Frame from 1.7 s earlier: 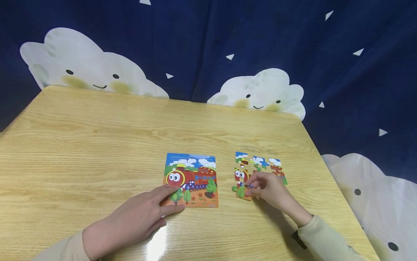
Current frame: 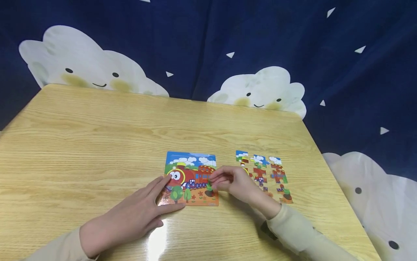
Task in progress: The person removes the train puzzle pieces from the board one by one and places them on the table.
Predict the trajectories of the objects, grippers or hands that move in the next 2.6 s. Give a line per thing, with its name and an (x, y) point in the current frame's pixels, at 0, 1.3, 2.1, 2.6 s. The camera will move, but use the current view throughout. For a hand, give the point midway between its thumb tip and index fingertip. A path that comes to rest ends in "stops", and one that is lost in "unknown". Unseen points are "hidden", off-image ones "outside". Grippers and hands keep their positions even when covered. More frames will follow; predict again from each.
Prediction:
corner puzzle piece with green bush and red train front: (172, 195) (171, 194) (239, 190) (244, 192)
right hand: (214, 183) (176, 188) (238, 184) (243, 186)

